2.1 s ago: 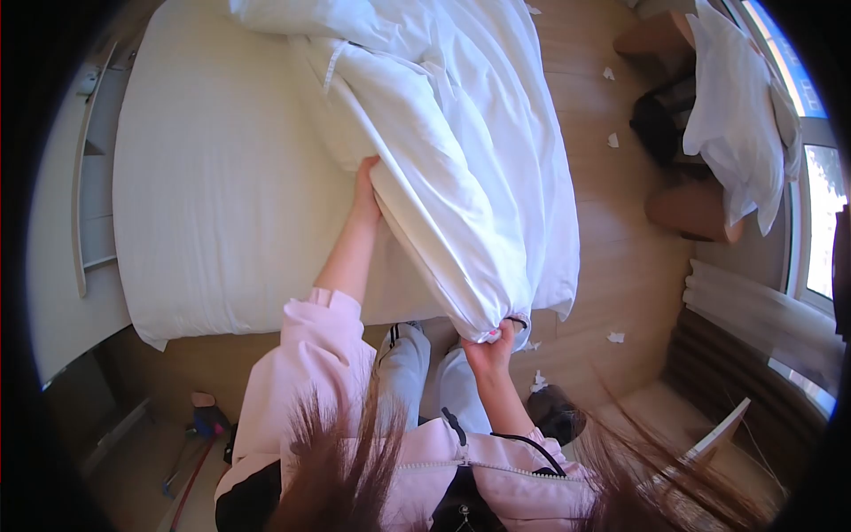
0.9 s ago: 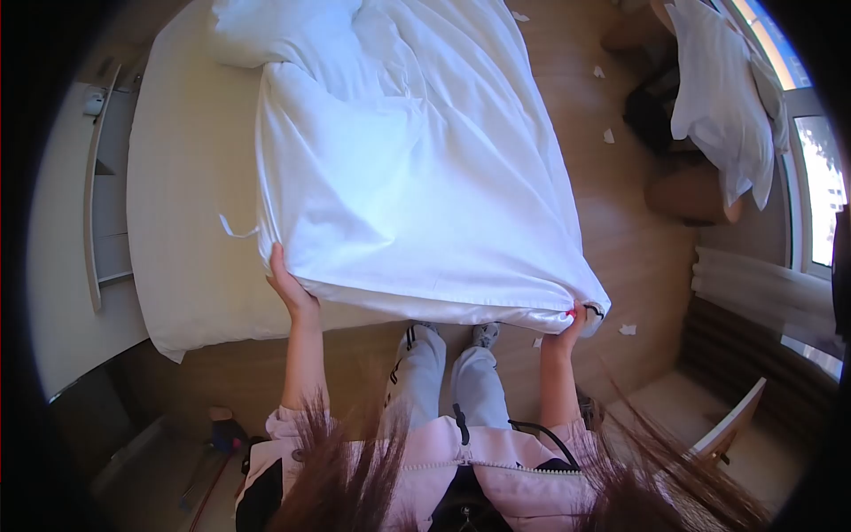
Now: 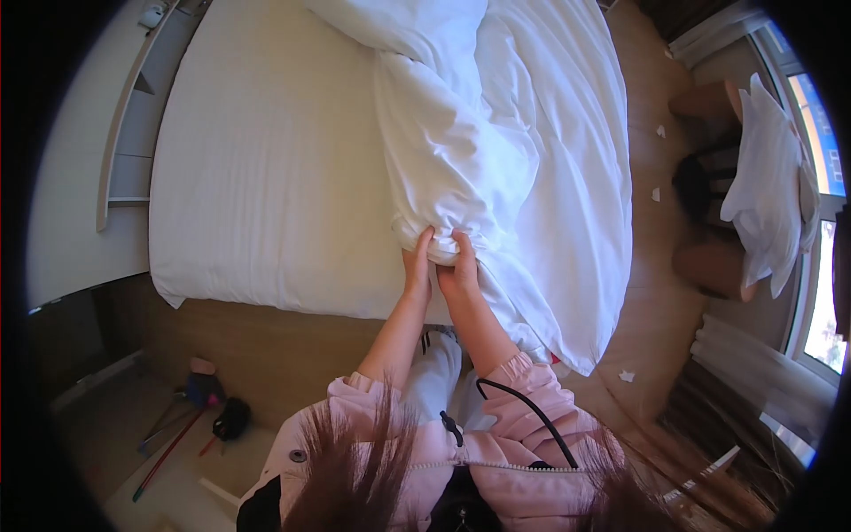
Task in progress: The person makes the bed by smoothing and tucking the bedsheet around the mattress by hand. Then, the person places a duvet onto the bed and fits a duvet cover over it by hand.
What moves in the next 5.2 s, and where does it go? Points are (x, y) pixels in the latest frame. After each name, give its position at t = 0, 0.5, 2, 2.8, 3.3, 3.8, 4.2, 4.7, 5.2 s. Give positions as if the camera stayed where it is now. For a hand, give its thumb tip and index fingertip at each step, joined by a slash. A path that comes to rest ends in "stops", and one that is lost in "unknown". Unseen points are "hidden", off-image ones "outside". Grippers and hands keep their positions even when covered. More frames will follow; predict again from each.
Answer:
white duvet with cover: (485, 153) (483, 140) (431, 141) (384, 160) (378, 169) (333, 162) (324, 158) (276, 161) (304, 173)
left hand: (422, 224)/(424, 218) (389, 119)/(411, 122) (373, 236)/(388, 236) (270, 182)/(286, 165) (264, 240)/(282, 237) (260, 232)/(282, 230) (289, 141)/(305, 136) (171, 207)/(170, 203) (193, 230)/(209, 226)
right hand: (459, 230)/(450, 225) (468, 242)/(459, 231) (402, 288)/(417, 279) (398, 304)/(390, 283) (354, 317)/(344, 302) (288, 269)/(293, 255) (271, 284)/(272, 261) (280, 294)/(279, 279) (282, 301)/(283, 295)

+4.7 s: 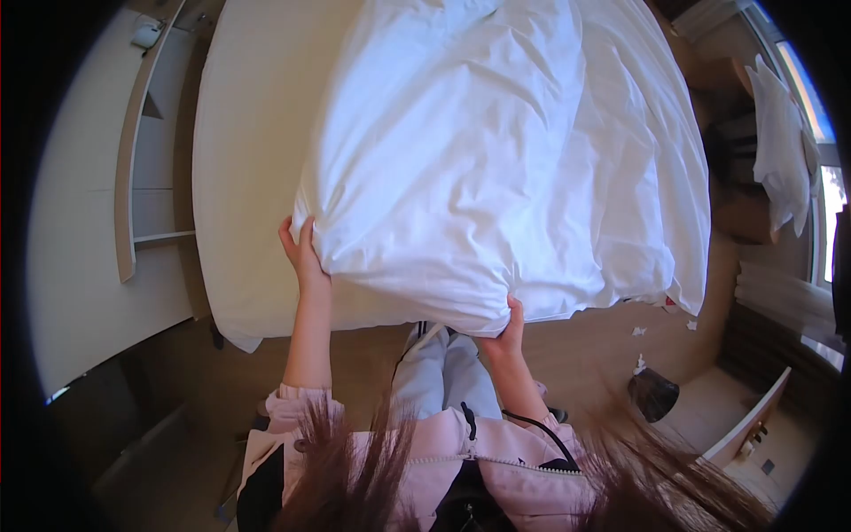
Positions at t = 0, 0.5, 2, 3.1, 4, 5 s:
white duvet with cover: (505, 153) (489, 168) (478, 178) (372, 192) (355, 224) (358, 230)
left hand: (313, 217)/(299, 213) (314, 250)/(331, 242) (335, 183)/(355, 176) (245, 239)/(269, 241) (243, 306)/(247, 293) (278, 264)/(283, 253)
right hand: (511, 297)/(493, 283) (473, 309)/(455, 304) (435, 313)/(443, 301) (298, 283)/(309, 269) (295, 324)/(297, 315) (302, 324)/(305, 316)

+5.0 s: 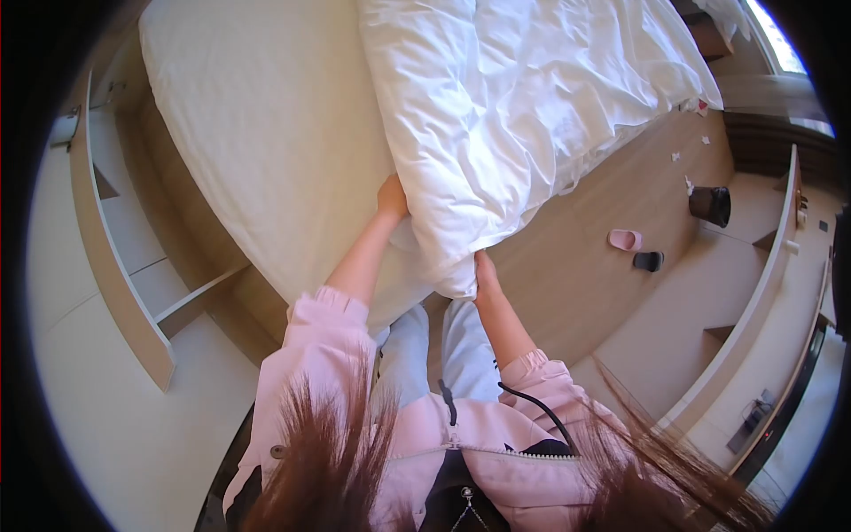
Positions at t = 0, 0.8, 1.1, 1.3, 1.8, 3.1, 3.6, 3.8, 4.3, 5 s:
white duvet with cover: (512, 93) (463, 118) (462, 117) (460, 116) (449, 125) (368, 163) (387, 151) (377, 157) (379, 144) (351, 93)
left hand: (416, 183)/(407, 176) (331, 262)/(319, 256) (334, 264)/(323, 258) (334, 263)/(323, 258) (339, 256)/(333, 252) (237, 249)/(248, 241) (258, 252)/(258, 246) (248, 227)/(256, 221) (244, 221)/(246, 213) (239, 190)/(259, 194)
right hand: (477, 241)/(463, 239) (420, 290)/(418, 288) (385, 319)/(401, 305) (383, 320)/(393, 307) (353, 300)/(377, 296) (326, 332)/(331, 328) (334, 326)/(349, 326) (332, 338)/(345, 334) (328, 333)/(346, 336) (228, 241)/(234, 236)

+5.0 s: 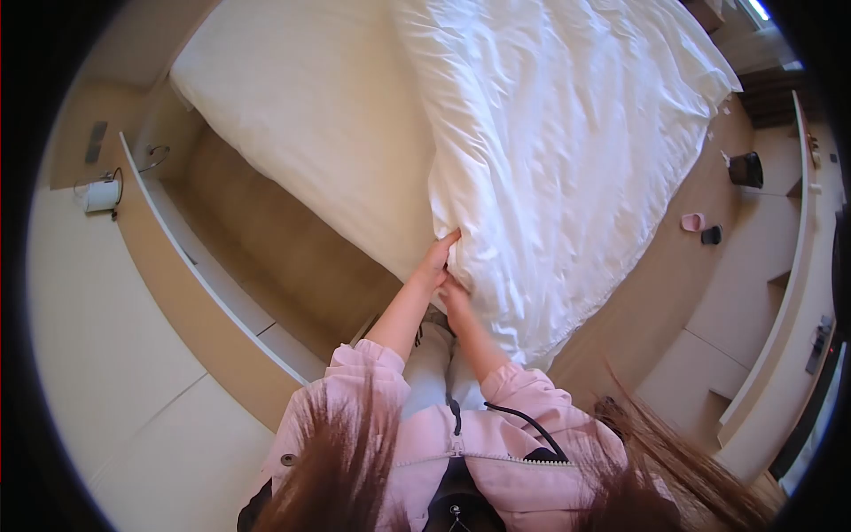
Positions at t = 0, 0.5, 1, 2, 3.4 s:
white duvet with cover: (558, 140) (560, 117) (553, 93) (509, 61) (484, 68)
left hand: (458, 227)/(468, 230) (450, 198)/(461, 203) (441, 118)/(457, 132) (391, 143)/(394, 141) (327, 76)/(324, 79)
right hand: (438, 280)/(435, 275) (480, 265)/(468, 259) (476, 271)/(466, 262) (405, 174)/(399, 175) (402, 190)/(399, 191)

